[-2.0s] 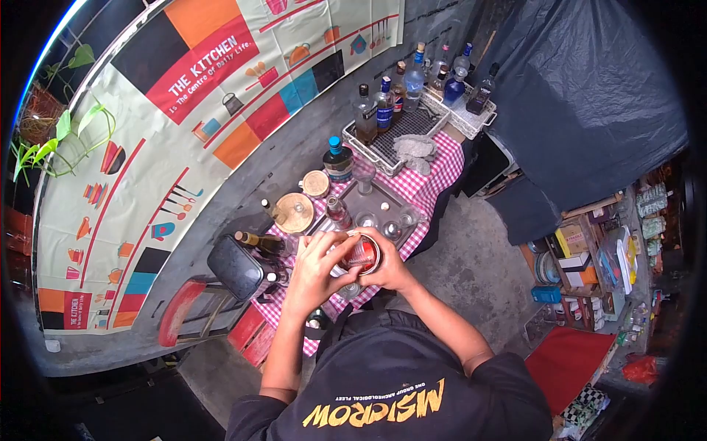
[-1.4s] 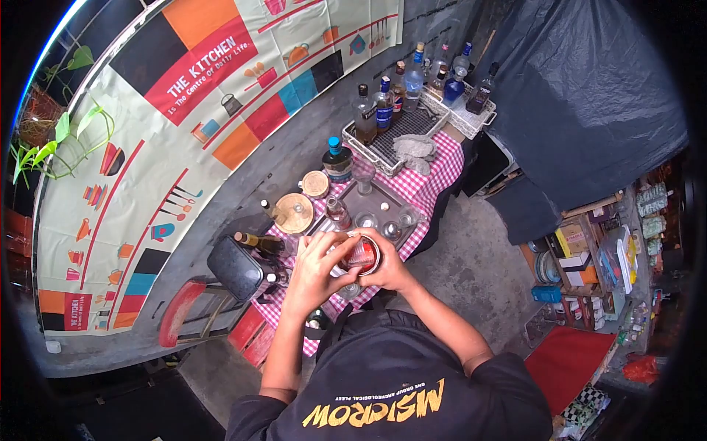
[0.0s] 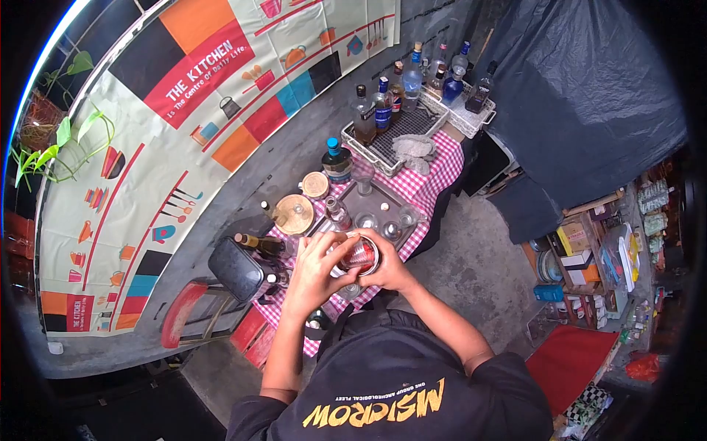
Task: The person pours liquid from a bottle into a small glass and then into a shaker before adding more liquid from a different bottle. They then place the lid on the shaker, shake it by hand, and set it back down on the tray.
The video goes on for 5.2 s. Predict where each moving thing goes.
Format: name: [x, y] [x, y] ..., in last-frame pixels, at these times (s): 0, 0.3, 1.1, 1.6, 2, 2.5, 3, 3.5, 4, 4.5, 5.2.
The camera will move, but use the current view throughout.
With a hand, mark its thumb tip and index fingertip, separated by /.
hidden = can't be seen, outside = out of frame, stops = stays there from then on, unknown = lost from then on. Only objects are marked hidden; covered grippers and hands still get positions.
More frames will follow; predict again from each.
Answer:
small clear shot glass: [353, 252] [354, 252] [355, 252] [351, 253] [349, 252] [349, 250] [347, 250] [342, 248] [342, 251] [330, 260] [336, 268]
steel cocktail shaker cup: [362, 256] [362, 256] [364, 256] [365, 255] [367, 253] [369, 251] [371, 249] [373, 247] [379, 244] [378, 253] [375, 256]
left hand: [357, 274]/[356, 238] [358, 273]/[356, 238] [358, 273]/[359, 238] [351, 269]/[362, 239] [352, 269]/[364, 241] [346, 263]/[360, 237] [335, 261]/[351, 235] [334, 259]/[348, 234] [343, 265]/[338, 240] [333, 270]/[330, 249] [336, 275]/[331, 257]

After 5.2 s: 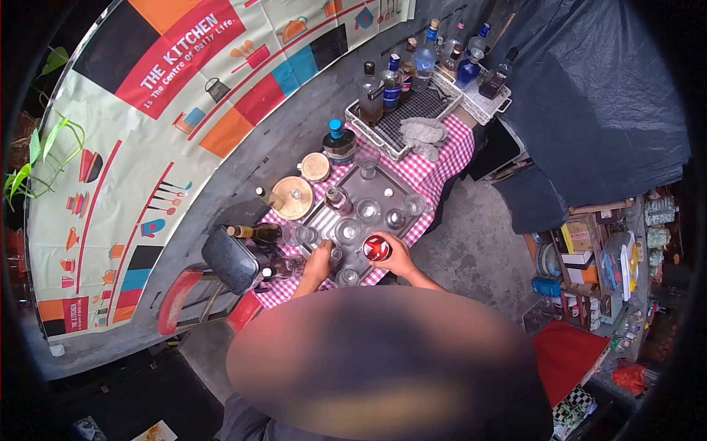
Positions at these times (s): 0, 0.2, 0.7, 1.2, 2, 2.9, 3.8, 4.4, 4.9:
small clear shot glass: [335, 256] [335, 255] [338, 256] [339, 255] hidden [347, 228] hidden hidden hidden
steel cocktail shaker cup: [377, 248] [374, 247] [372, 247] [370, 248] [370, 250] [370, 250] [370, 250] [365, 257] [365, 258]
domed steel shaker lid: [394, 218] [394, 218] [394, 218] [394, 218] [394, 218] [397, 223] [389, 244] [369, 251] [368, 250]
left hand: [334, 264]/[330, 245] [334, 263]/[330, 245] [336, 264]/[332, 246] [338, 267]/[333, 245] [380, 229]/[381, 217] [387, 221]/[390, 216] [379, 258]/[384, 239] [365, 264]/[365, 239] [365, 262]/[365, 238]
right hand: [371, 264]/[373, 233] [370, 262]/[373, 232] [369, 260]/[370, 232] [368, 261]/[369, 231] [398, 234]/[403, 220] [395, 231]/[402, 216] [392, 255]/[396, 237] [373, 264]/[375, 244] [375, 262]/[375, 236]

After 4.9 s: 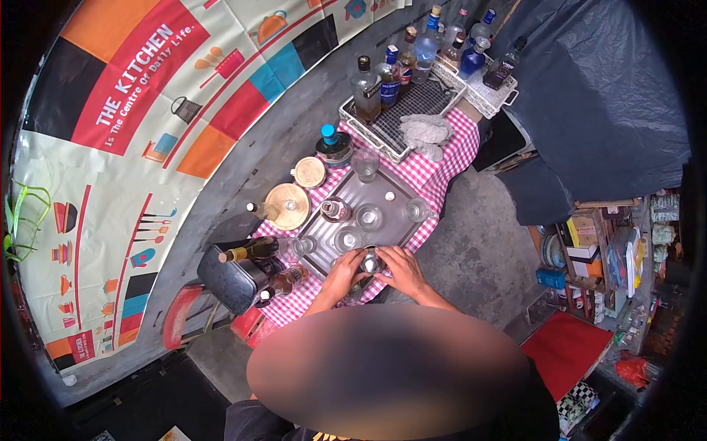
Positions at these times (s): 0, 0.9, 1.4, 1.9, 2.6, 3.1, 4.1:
steel cocktail shaker cup: [367, 268] [368, 266] [368, 266] [368, 266] [370, 261] [371, 260] [343, 300]
domed steel shaker lid: [370, 262] [371, 260] [371, 260] [371, 261] [373, 258] [375, 259] [340, 302]
left hand: [367, 275]/[366, 251] [365, 272]/[367, 246] [364, 271]/[366, 247] [364, 272]/[364, 247] [364, 269]/[361, 255] [367, 271]/[364, 254] [345, 340]/[323, 290]
right hand: [377, 275]/[377, 249] [379, 271]/[377, 247] [379, 271]/[378, 246] [380, 272]/[377, 248] [381, 273]/[374, 239] [376, 275]/[376, 246] [336, 349]/[353, 293]

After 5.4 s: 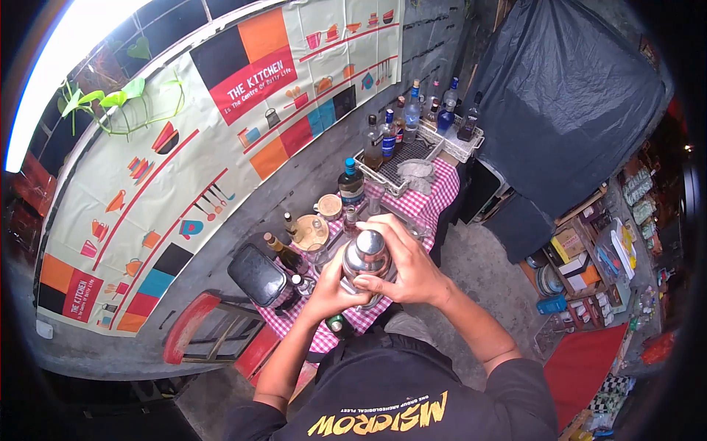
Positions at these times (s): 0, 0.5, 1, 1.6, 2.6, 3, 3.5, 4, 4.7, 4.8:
steel cocktail shaker cup: [362, 276] [361, 278] [363, 284] [355, 278] [352, 276] [355, 287] [343, 302] [343, 310] [352, 284] [345, 303]
domed steel shaker lid: [368, 250] [363, 256] [368, 268] [359, 251] [358, 248] [355, 265] [347, 287] [347, 296] [350, 253] [348, 286]
left hand: [372, 292]/[363, 246] [376, 298]/[371, 255] [379, 299]/[374, 256] [373, 300]/[363, 248] [378, 293]/[362, 250] [373, 301]/[364, 261] [368, 311]/[359, 263] stops
right hand: [355, 285]/[364, 231] [348, 288]/[353, 242] [360, 300]/[353, 250] [353, 287]/[356, 236] [352, 255]/[357, 231] [352, 273]/[347, 247] [359, 304]/[351, 292] [348, 312]/[343, 304] [354, 255]/[348, 236] [350, 310]/[339, 301]

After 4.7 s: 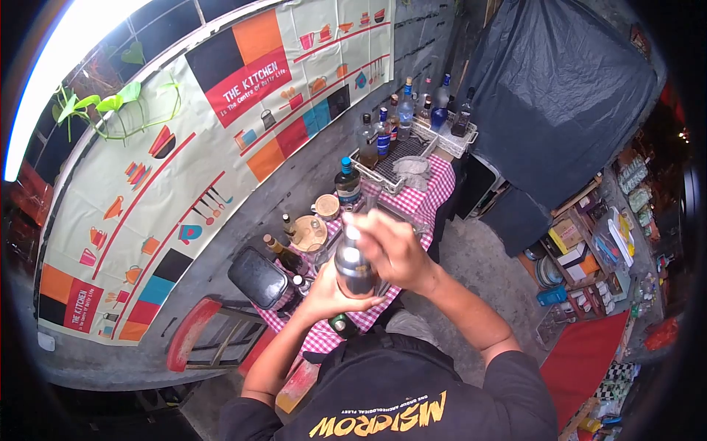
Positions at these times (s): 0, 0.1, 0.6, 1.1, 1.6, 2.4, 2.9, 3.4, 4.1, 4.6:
steel cocktail shaker cup: [356, 280] [349, 300] [361, 282] [368, 281] [368, 287] [342, 266] [345, 269] [352, 269] [363, 267] [344, 262]
domed steel shaker lid: [352, 249] [351, 283] [358, 247] [365, 245] [369, 257] [365, 248] [363, 248] [366, 244] [367, 244] [361, 238]
left hand: [376, 303]/[365, 256] [370, 305]/[363, 258] [382, 303]/[372, 264] [390, 301]/[375, 262] [386, 306]/[374, 262] [353, 287]/[340, 238] [356, 286]/[343, 239] [366, 285]/[351, 236] [376, 282]/[362, 239] [352, 283]/[341, 233]
right hand: [358, 250]/[350, 232] [356, 306]/[345, 297] [364, 235]/[357, 217] [370, 230]/[362, 214] [379, 247]/[369, 226] [384, 251]/[377, 234] [382, 250]/[374, 231] [390, 238]/[377, 224] [376, 236]/[369, 220] [379, 236]/[373, 219]

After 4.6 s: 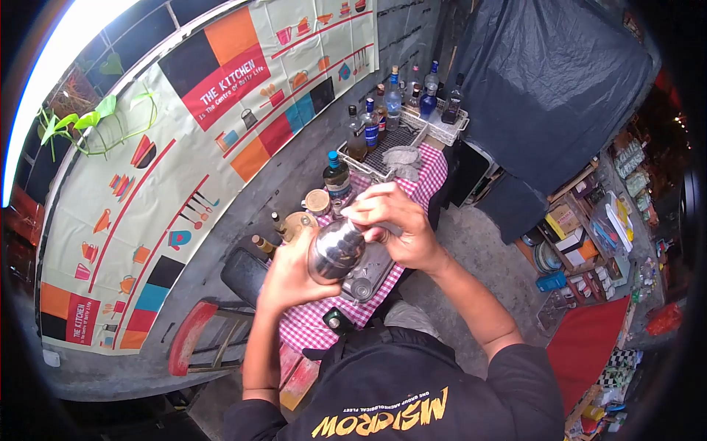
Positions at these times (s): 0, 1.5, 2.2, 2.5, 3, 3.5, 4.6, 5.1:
steel cocktail shaker cup: [327, 263] [337, 281] [367, 243] [372, 224] [389, 202] [419, 212] [427, 211] [415, 191]
domed steel shaker lid: [344, 238] [342, 257] [365, 231] [371, 213] [391, 188] [417, 202] [424, 201] [414, 177]
left hand: [338, 283]/[325, 233] [351, 299]/[342, 249] [389, 260]/[380, 231] [395, 244]/[376, 213] [406, 213]/[379, 189] [432, 227]/[411, 203] [439, 223]/[414, 201] [426, 199]/[393, 187]
right hand: [360, 236]/[353, 219] [353, 269]/[341, 248] [368, 229]/[357, 216] [375, 204]/[363, 187] [380, 175]/[391, 165] [421, 196]/[417, 182] [428, 191]/[419, 179] [420, 174]/[425, 152]

